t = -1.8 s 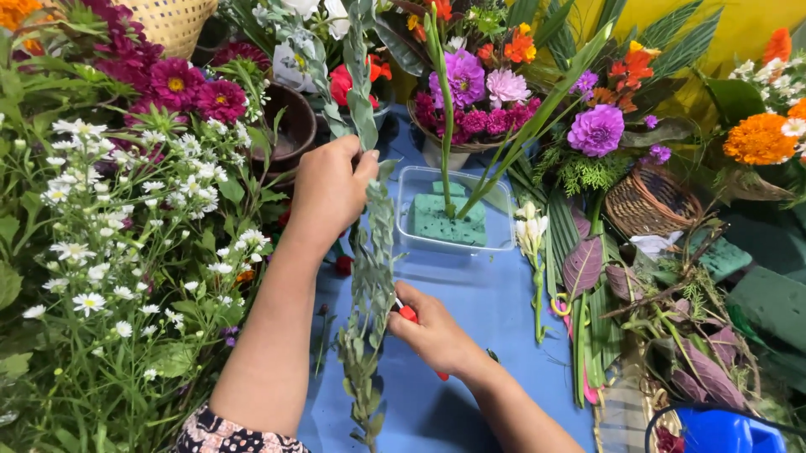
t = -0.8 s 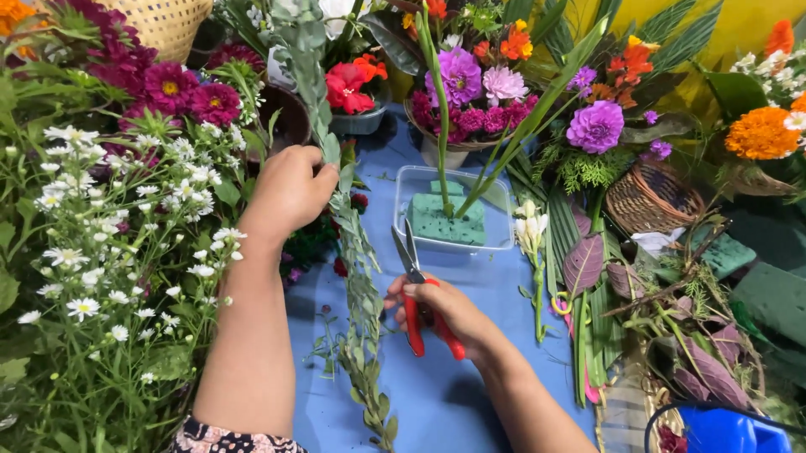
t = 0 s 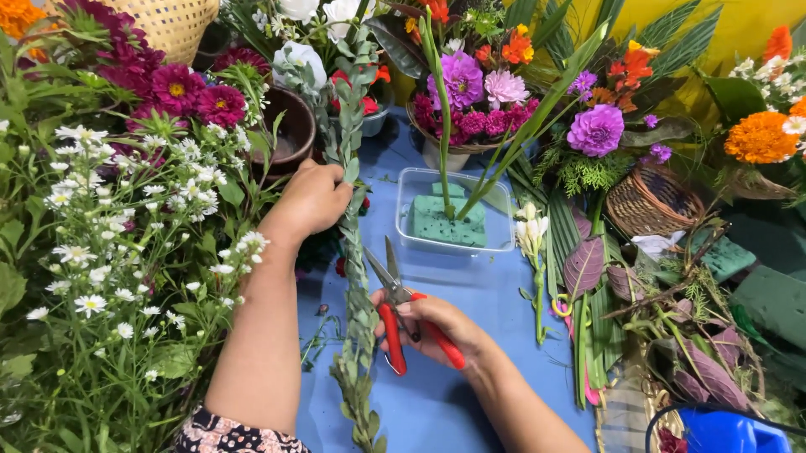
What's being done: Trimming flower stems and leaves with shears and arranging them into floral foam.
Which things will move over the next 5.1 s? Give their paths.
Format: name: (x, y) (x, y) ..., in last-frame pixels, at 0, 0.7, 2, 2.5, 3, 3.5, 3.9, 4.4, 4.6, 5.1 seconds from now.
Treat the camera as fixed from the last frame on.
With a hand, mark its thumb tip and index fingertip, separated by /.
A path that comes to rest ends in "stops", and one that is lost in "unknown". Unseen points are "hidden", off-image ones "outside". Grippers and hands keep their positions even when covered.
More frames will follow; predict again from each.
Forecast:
red-handled pruning shears: (402, 302) (408, 298) (426, 296) (424, 287) (420, 297) (416, 297) (413, 298) stops
long grey-green eucalyptus sprigs: (349, 157) (359, 136) (373, 133) (360, 112) (325, 118) (363, 125) (368, 127) (362, 127) (361, 125) (371, 122)
woody leafy eucalyptus branch: hidden hidden hidden hidden (348, 339) (367, 341) (364, 339) (353, 345) (356, 347) (349, 345)
left hand: (343, 191)/(339, 189) (359, 175)/(365, 183) (371, 167)/(375, 147) (372, 167)/(383, 138) (338, 138)/(335, 109) (373, 149)/(370, 115) (377, 153)/(374, 116) (376, 154)/(366, 119) (374, 155)/(364, 118) (385, 160)/(376, 120)
right hand: (406, 308)/(375, 302) (412, 316)/(380, 287) (415, 317)/(394, 275) (415, 309)/(394, 269) (412, 315)/(395, 296) (405, 315)/(392, 297) (398, 312)/(393, 303) (391, 315)/(390, 311) stops

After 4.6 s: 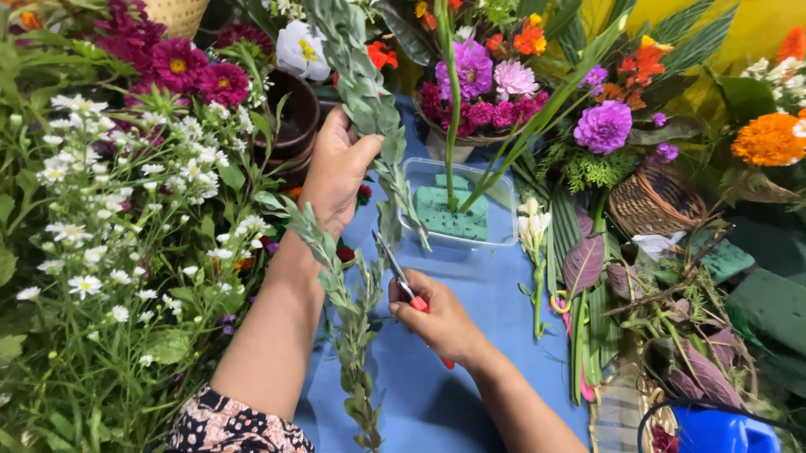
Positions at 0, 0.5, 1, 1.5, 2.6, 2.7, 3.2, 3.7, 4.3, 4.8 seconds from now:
red-handled pruning shears: (411, 297) (410, 296) (406, 308) (388, 326) (526, 257) (527, 256) (542, 243) (496, 282) (484, 281) (475, 280)
long grey-green eucalyptus sprigs: (371, 111) (383, 108) (344, 95) (334, 91) (365, 126) stops
woody leafy eucalyptus branch: (354, 340) (347, 337) (359, 342) (366, 337) (480, 267) (479, 265) (475, 219) (450, 196) (458, 185) (458, 182)
left hand: (380, 144)/(371, 105) (392, 149)/(384, 107) (351, 131)/(344, 96) (342, 133)/(326, 113) (400, 195)/(387, 181) (445, 239)/(410, 241) (463, 244)/(449, 251) (452, 205)/(426, 215) (447, 197)/(436, 202) (454, 206)/(442, 202)
right hand: (394, 309)/(393, 306) (393, 312)/(391, 301) (397, 329)/(402, 314) (391, 341)/(384, 330) (491, 248)/(492, 238) (495, 245)/(497, 236) (511, 239)/(511, 222) (466, 291)/(469, 276) (457, 284)/(461, 288) (445, 275)/(447, 283)

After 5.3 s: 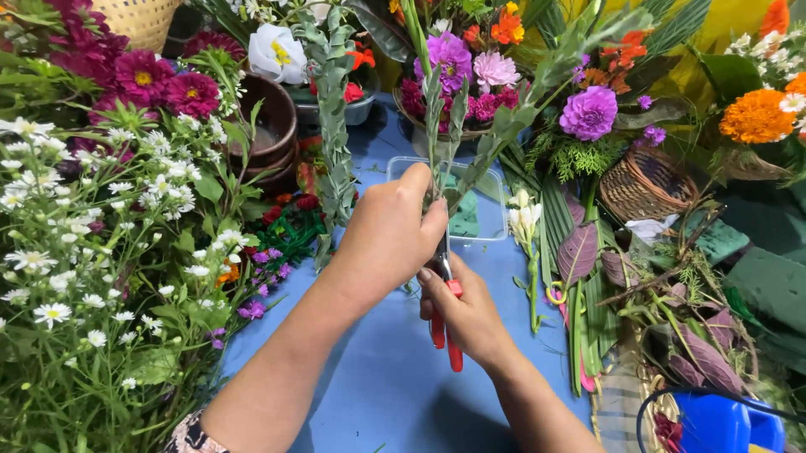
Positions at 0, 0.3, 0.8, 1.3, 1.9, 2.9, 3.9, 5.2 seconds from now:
red-handled pruning shears: (448, 287) (441, 300) (434, 311) (420, 330) (383, 331) (448, 348) stops
woody leafy eucalyptus branch: (443, 174) (454, 176) (457, 177) (471, 190) (334, 148) (359, 173) (505, 325) (431, 333)
short grey-green eucalyptus sprig: hidden hidden hidden hidden (483, 202) (483, 202) (484, 210) (558, 138)
left hand: (435, 205)/(424, 202) (440, 217)/(428, 214) (441, 231)/(425, 227) (436, 241)/(428, 231) (308, 185)/(303, 129) (352, 239)/(344, 231) (472, 361)/(474, 354) (475, 221)/(485, 224)
right hand: (425, 265)/(420, 273) (422, 273)/(420, 285) (415, 289)/(406, 288) (407, 300)/(404, 301) (367, 360)/(382, 320) (416, 321)/(438, 298) (501, 232)/(502, 198) (613, 180)/(610, 158)

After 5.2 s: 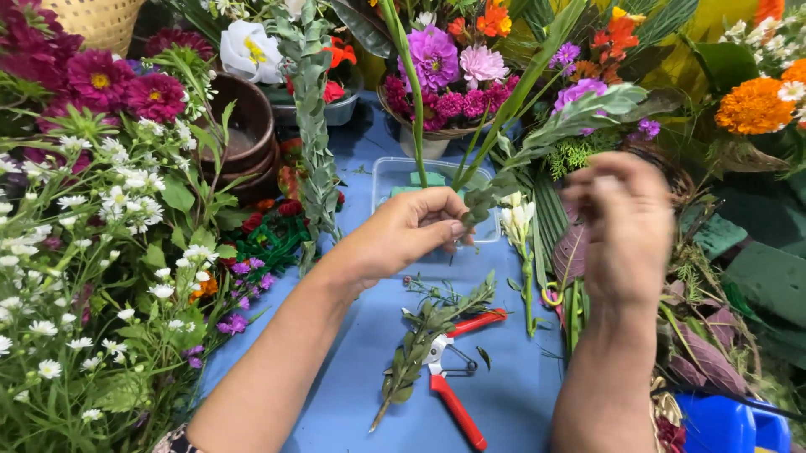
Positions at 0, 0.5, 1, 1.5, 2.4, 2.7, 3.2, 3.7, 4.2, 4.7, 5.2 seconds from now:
short grey-green eucalyptus sprig: (542, 141) (499, 121) (480, 143) (460, 134) (491, 124) (398, 265) (384, 314) stops
green gladiolus stalk with side leaf: (516, 101) (516, 101) (516, 101) (516, 101) (516, 101) (516, 101) (516, 101) (519, 90) (511, 91) (556, 82) (532, 81)
left hand: (460, 226)/(471, 229) (459, 217)/(467, 203) (443, 195)/(443, 172) (437, 192)/(434, 172) (435, 181)/(422, 179) (406, 193)/(407, 183) (438, 225)/(425, 178) (433, 222)/(422, 186) stops
right hand: (601, 180)/(598, 157) (451, 231)/(450, 227) (447, 211)/(444, 206) (438, 205)/(441, 206) (461, 200)/(464, 201) (448, 293)/(439, 289) (463, 250)/(466, 246) (447, 198)/(457, 193) (446, 193)/(453, 187) (473, 162)/(472, 157) (462, 168)/(463, 162)

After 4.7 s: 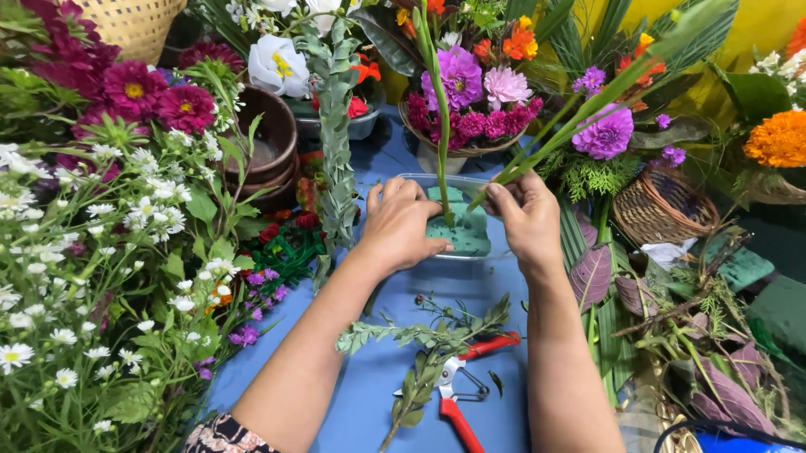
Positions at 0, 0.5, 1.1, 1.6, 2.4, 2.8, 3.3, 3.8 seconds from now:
green gladiolus stalk with side leaf: (586, 113) (560, 111) (562, 110) (559, 116) (564, 120) (565, 125) (556, 122) (549, 123)
right hand: (493, 186)/(493, 181) (482, 192)/(482, 186) (475, 201)/(476, 194) (470, 206)/(471, 201) (476, 198)/(477, 204) (470, 202)/(473, 205) (464, 207)/(468, 210) (459, 212)/(465, 215)

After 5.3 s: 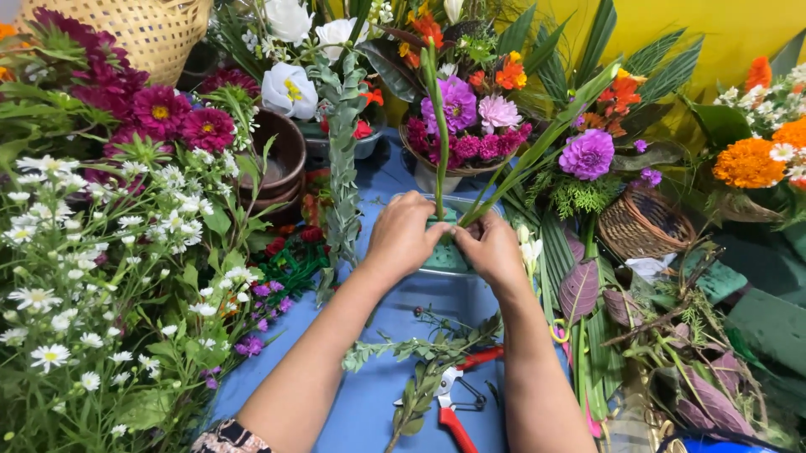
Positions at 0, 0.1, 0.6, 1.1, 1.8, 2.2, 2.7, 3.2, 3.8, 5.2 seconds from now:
slender green gladiolus stalk: (443, 136) (444, 133) (431, 117) (428, 110) (409, 113) (419, 116) (420, 124) (424, 127) (422, 129) (416, 142)
left hand: (446, 229)/(437, 217) (445, 225)/(437, 222) (442, 209)/(429, 220) (436, 197)/(426, 201) (431, 205)/(424, 210) (433, 209)/(427, 211) (435, 214)/(432, 215) stops
right hand: (453, 233)/(466, 235) (454, 236)/(463, 234) (450, 252)/(457, 231) (449, 253)/(457, 231) (449, 253)/(458, 231) (449, 252)/(457, 231) (449, 252)/(457, 231) (449, 244)/(460, 229) (455, 230)/(465, 233) (460, 224)/(465, 231)

